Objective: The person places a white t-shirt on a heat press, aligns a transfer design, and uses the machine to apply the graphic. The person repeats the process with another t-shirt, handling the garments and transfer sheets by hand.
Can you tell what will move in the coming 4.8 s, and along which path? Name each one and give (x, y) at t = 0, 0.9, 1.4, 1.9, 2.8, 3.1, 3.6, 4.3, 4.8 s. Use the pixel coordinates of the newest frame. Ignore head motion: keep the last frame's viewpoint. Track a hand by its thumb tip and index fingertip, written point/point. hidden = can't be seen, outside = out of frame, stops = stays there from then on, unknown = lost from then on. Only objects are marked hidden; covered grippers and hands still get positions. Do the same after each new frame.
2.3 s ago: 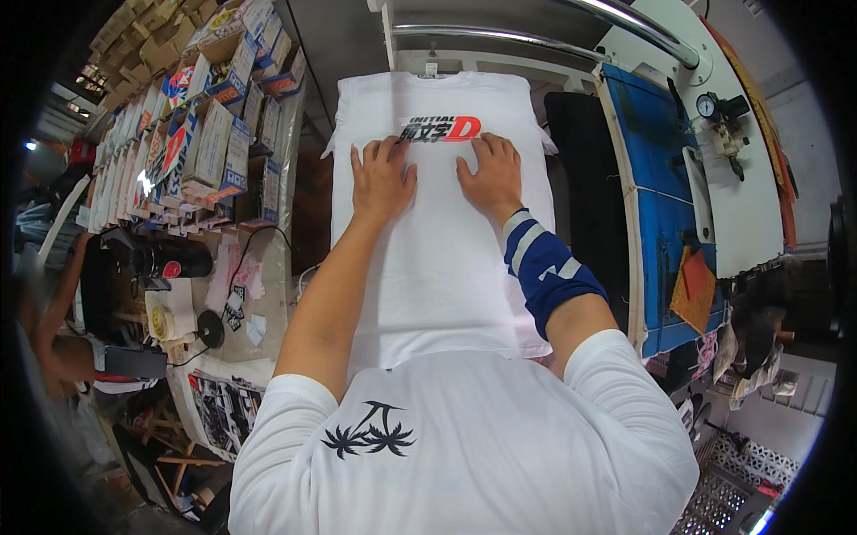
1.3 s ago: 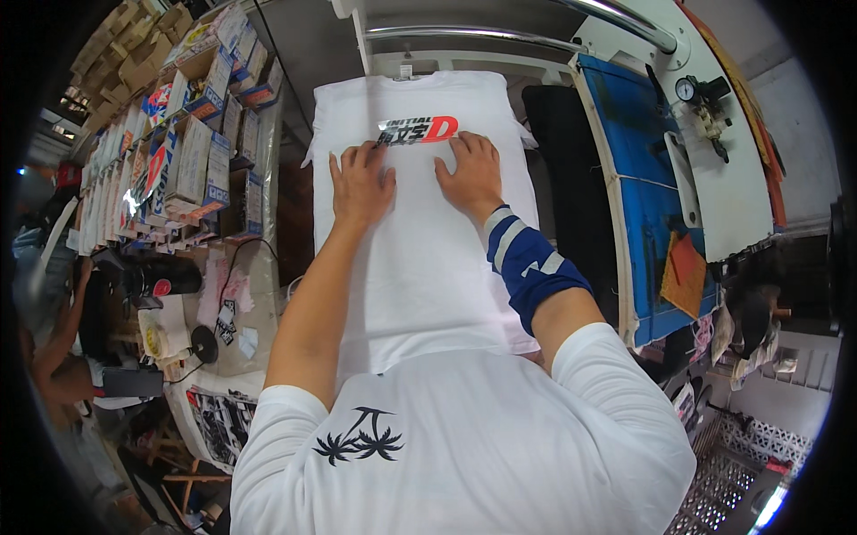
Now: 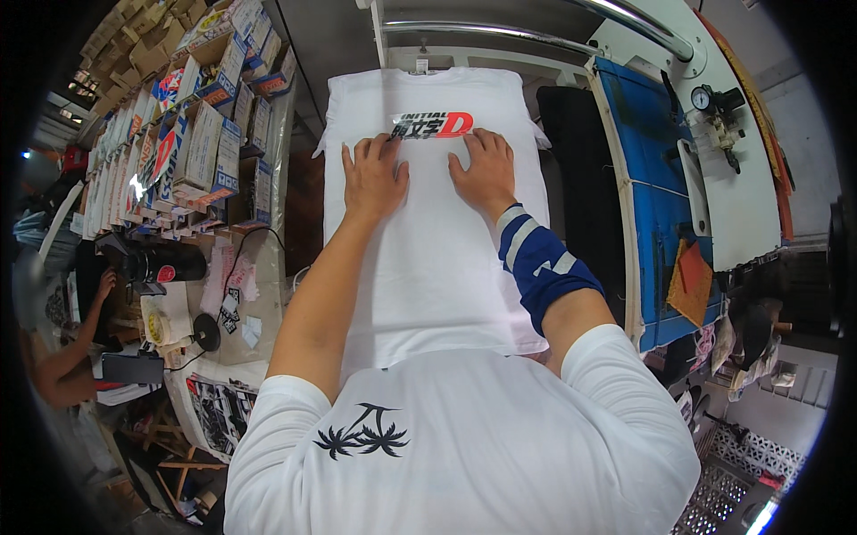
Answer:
left hand: (403, 167)/(396, 140) (402, 167)/(394, 141) (403, 166)/(394, 141) (402, 166)/(396, 140) (308, 269)/(308, 262) (335, 257)/(330, 244) (339, 260)/(335, 248) (383, 168)/(381, 139) (395, 161)/(394, 145)
right hand: (456, 157)/(469, 136) (455, 158)/(467, 136) (456, 157)/(467, 136) (454, 157)/(467, 134) (724, 257)/(729, 264) (710, 253)/(726, 263) (707, 258)/(729, 263) (477, 168)/(483, 151) (455, 162)/(466, 138)

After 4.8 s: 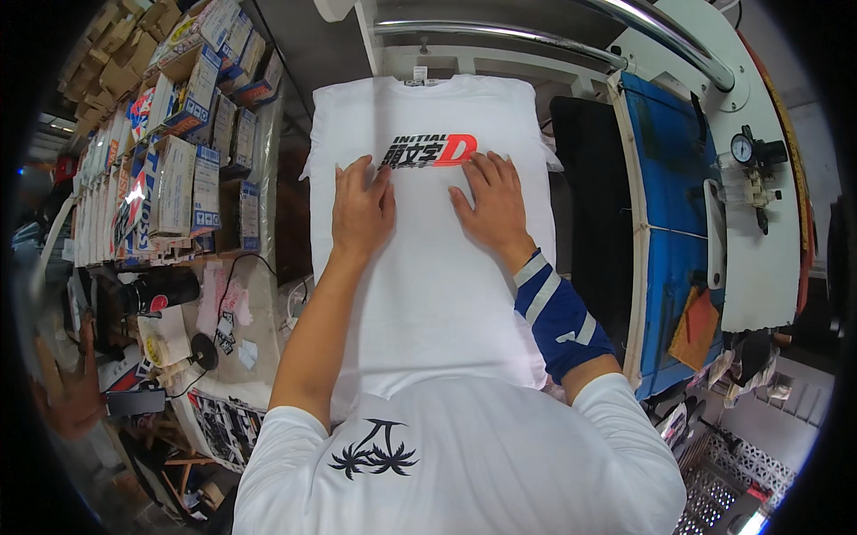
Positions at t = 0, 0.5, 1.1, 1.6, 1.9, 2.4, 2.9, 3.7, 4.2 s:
heat press head with blue platen: (707, 227) (707, 227) (707, 227) (707, 227) (707, 227) (707, 227) (699, 216) (640, 243) (507, 311)
left hand: (388, 188)/(386, 169) (389, 185)/(387, 166) (387, 185)/(387, 166) (386, 184)/(385, 166) (389, 184)/(387, 166) (384, 168)/(383, 153) (302, 332)/(302, 331) (348, 387)/(351, 384) (378, 416)/(379, 415)
right hand: (455, 190)/(468, 161) (456, 187)/(468, 158) (457, 186)/(469, 158) (454, 185)/(468, 157) (458, 185)/(470, 157) (461, 158)/(470, 151) (731, 307)/(734, 312) (654, 337)/(686, 326) (480, 393)/(599, 395)

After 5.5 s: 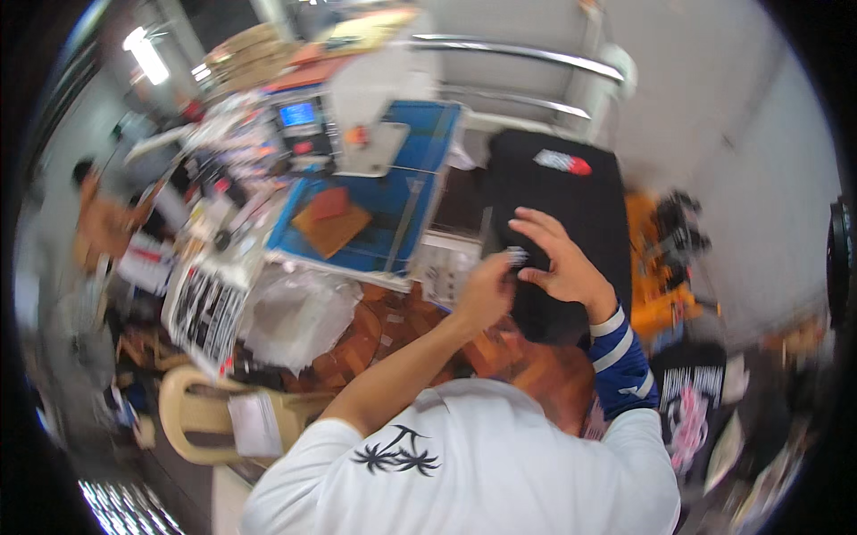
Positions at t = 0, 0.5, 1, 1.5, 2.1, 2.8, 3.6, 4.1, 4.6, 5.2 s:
black t-shirt: (560, 227) (610, 175) (425, 304) (479, 394) (541, 383) (557, 256) (548, 260) (535, 266) (552, 241) (552, 241)
left hand: (506, 273)/(513, 257) (603, 267)/(573, 220) (282, 313)/(273, 297) (393, 450)/(387, 434) (397, 398)/(394, 390) (470, 328)/(466, 315) (440, 358)/(433, 351) (411, 455)/(407, 455) (392, 380)/(394, 378) (388, 428)/(390, 430)
right hand: (537, 268)/(531, 234) (652, 36)/(650, 22) (582, 265)/(567, 189) (555, 371)/(561, 356) (671, 335)/(679, 328) (643, 299)/(635, 305) (573, 211)/(585, 200) (543, 201)/(560, 183) (317, 195)/(308, 183) (317, 177)/(323, 155)

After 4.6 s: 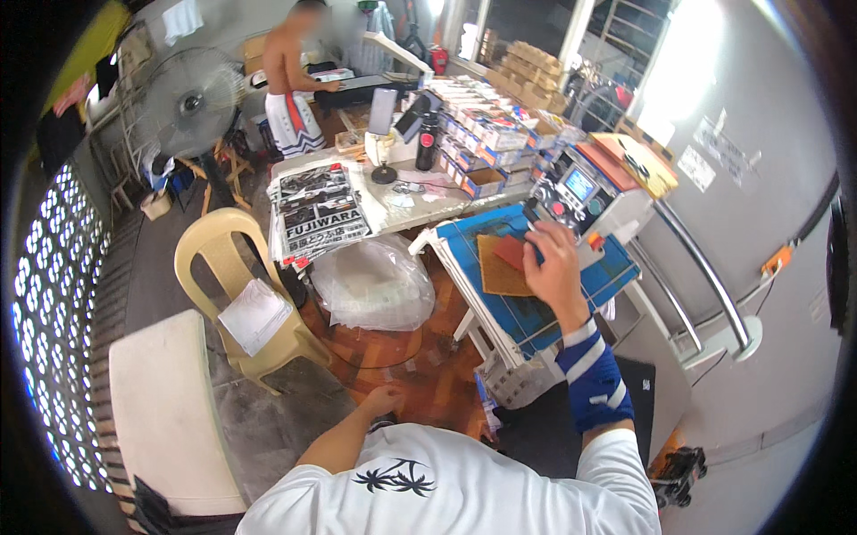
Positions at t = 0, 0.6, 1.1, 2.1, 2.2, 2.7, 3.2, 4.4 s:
white t-shirt: (612, 304) (612, 304) (612, 304) (612, 304) (612, 304) (612, 304) (612, 304) (526, 280)
heat press head with blue platen: (562, 238) (554, 227) (560, 230) (566, 242) (576, 248) (626, 284) (649, 315) (636, 241)
left hand: (396, 402)/(397, 401) (349, 428)/(348, 431) (405, 414)/(404, 417) (384, 421)/(382, 419) (384, 419)/(383, 416) (391, 390)/(391, 390) (388, 316)/(392, 326) (431, 236)/(433, 231)
right hand: (530, 246)/(533, 231) (521, 223)/(537, 211) (521, 227)/(530, 215) (504, 226)/(513, 212) (506, 233)/(515, 219) (592, 329)/(603, 310) (689, 395)/(709, 410) (521, 375)/(525, 378)

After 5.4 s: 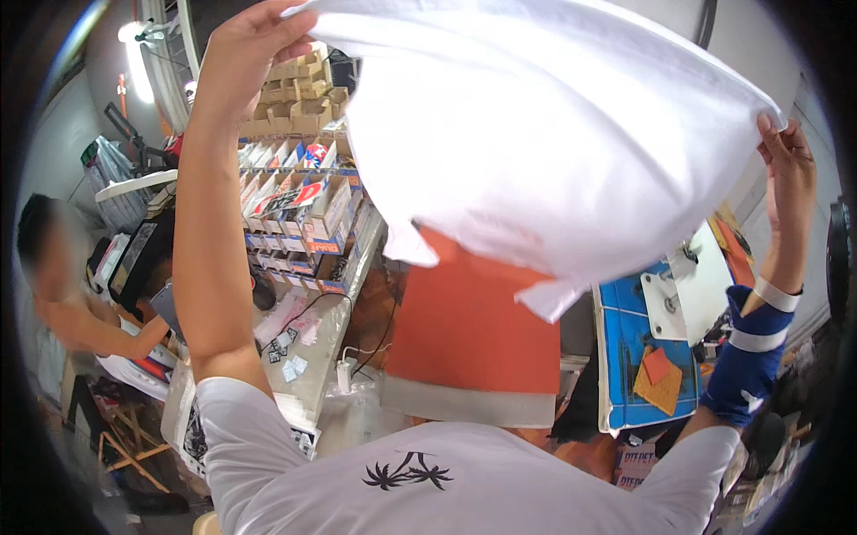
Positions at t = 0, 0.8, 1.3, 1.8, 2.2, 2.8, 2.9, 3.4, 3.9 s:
white t-shirt: (536, 140) (537, 271) (554, 232) (468, 216) (484, 229) (455, 175) (490, 146) (520, 184) (515, 204)
left hand: (270, 18)/(273, 2) (566, 123)/(545, 90) (388, 201)/(384, 198) (323, 153)/(324, 153) (531, 89)/(517, 55) outside outside outside/(238, 21) (318, 58)/(329, 61)
right hand: (760, 117)/(764, 129) (615, 26)/(618, 27) (749, 30)/(735, 25) (713, 84)/(709, 80) (506, 16)/(515, 26) (665, 193)/(660, 181) (753, 139)/(742, 124) unknown

